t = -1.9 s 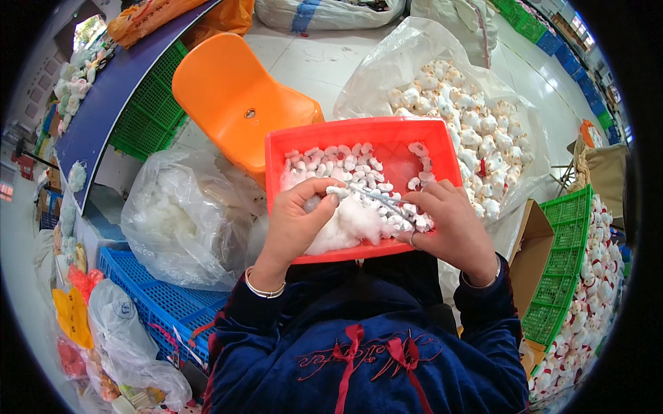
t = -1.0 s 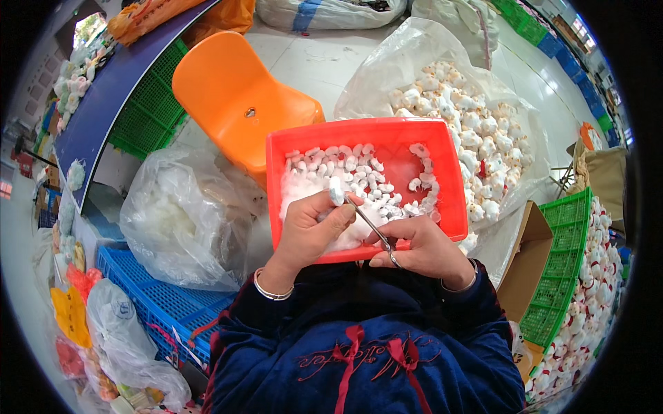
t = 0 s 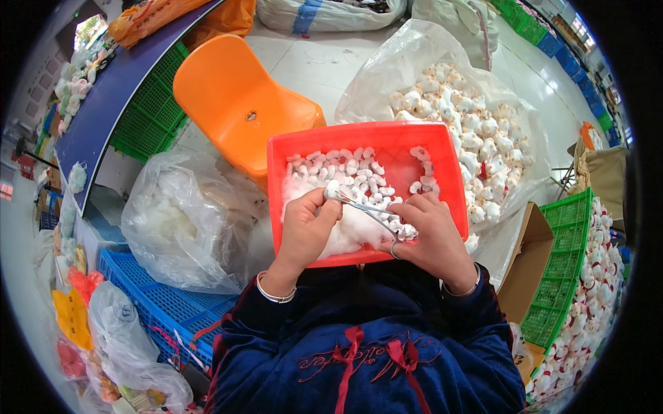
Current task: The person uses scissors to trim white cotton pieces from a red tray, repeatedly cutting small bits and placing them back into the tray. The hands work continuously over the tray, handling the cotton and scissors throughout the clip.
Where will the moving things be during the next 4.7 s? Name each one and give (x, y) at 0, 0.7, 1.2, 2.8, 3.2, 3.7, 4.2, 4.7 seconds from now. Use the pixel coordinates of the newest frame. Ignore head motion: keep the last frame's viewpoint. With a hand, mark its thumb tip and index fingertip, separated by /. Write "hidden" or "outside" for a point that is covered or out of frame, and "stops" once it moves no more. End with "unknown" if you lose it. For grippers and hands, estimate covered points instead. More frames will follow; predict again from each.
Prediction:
metal scissors (forceps): (375, 213) (369, 226) (366, 223) (479, 177) (473, 170) (445, 170) (399, 171) (370, 203)
small white fabric piece: hidden hidden hidden hidden (400, 168) (384, 175) (362, 183) (329, 178)
left hand: (336, 198)/(344, 204) (341, 205)/(341, 213) (334, 207)/(343, 209) (408, 167)/(405, 161) (406, 177)/(399, 180) (390, 192)/(411, 176) (360, 183)/(363, 179) (332, 168)/(337, 170)
right hand: (389, 245)/(391, 213) (369, 259)/(374, 240) (373, 256)/(382, 241) (472, 207)/(460, 198) (456, 202)/(454, 195) (413, 194)/(417, 190) (383, 191)/(390, 183) (390, 232)/(392, 211)

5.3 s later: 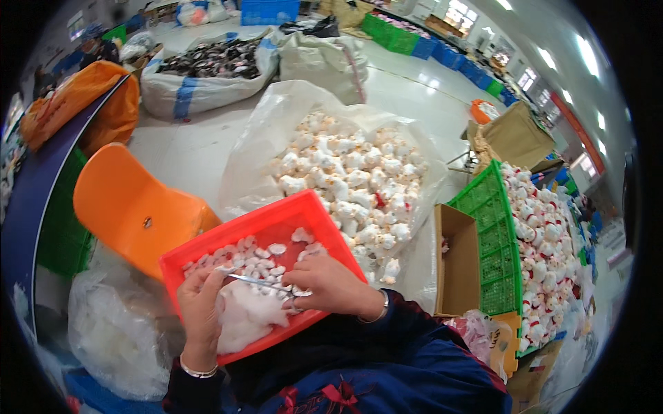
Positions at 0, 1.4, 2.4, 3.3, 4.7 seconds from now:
metal scissors (forceps): (264, 284) (277, 285) (275, 287) (275, 292) (289, 282)
small white fabric piece: (223, 273) (230, 278) (232, 279) (237, 287) (231, 285)
left hand: (221, 271)/(228, 268) (221, 271)/(230, 272) (224, 275)/(233, 277) (229, 286)/(237, 288) (234, 294)/(223, 279)
right hand: (289, 305)/(287, 285) (301, 310)/(294, 285) (303, 309)/(294, 295) (300, 312)/(290, 298) (303, 313)/(307, 296)

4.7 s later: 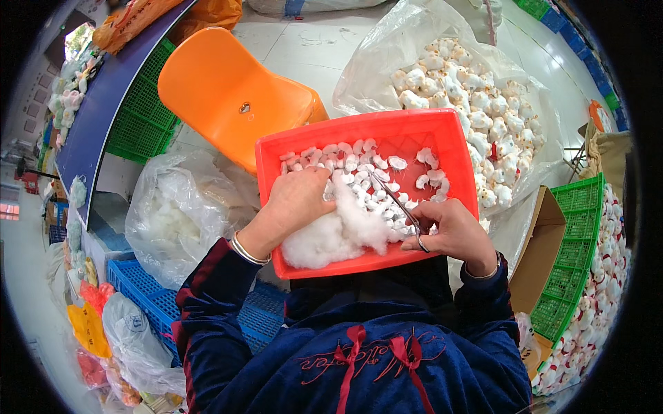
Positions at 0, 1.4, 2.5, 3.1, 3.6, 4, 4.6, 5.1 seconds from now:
metal scissors (forceps): (400, 205) (387, 215) (397, 231) (399, 227) (402, 246) (397, 240) (403, 232) (408, 225)
small white fabric piece: (328, 189) (347, 198) (357, 215) (361, 209) (363, 236) (359, 229) (360, 218) (359, 204)
left hand: (329, 200)/(321, 181) (343, 193)/(349, 194) (345, 209)/(349, 210) (352, 207)/(354, 206) (352, 230)/(352, 229) (346, 230)/(350, 229) (359, 223)/(359, 219) (360, 218)/(367, 196)
right hand: (403, 246)/(412, 227) (404, 248)/(404, 226) (412, 277)/(399, 240) (414, 277)/(403, 237) (423, 291)/(405, 244) (417, 283)/(404, 246) (421, 272)/(421, 244) (425, 263)/(434, 242)

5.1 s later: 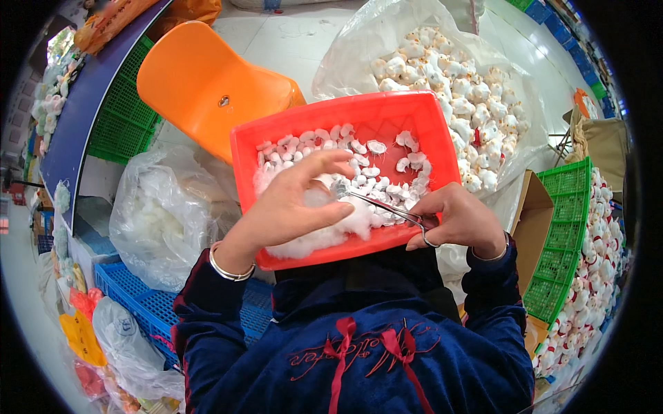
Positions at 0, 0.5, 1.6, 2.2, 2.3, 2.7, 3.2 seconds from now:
metal scissors (forceps): (392, 209) (402, 216) (404, 213) (379, 213) stops
small white fabric piece: (340, 189) (350, 203) (346, 188) (339, 188) stops
left hand: (341, 203)/(347, 180) (316, 193)/(323, 181) (341, 182)/(343, 186) (333, 181)/(344, 182) (333, 179)/(344, 182) (335, 181)/(341, 188) (336, 183)/(341, 189)
right hand: (411, 248)/(419, 226) (428, 252)/(435, 229) (431, 237)/(434, 207) (399, 255)/(416, 236) (399, 255)/(416, 237) (395, 255)/(409, 238) (396, 257)/(404, 240)

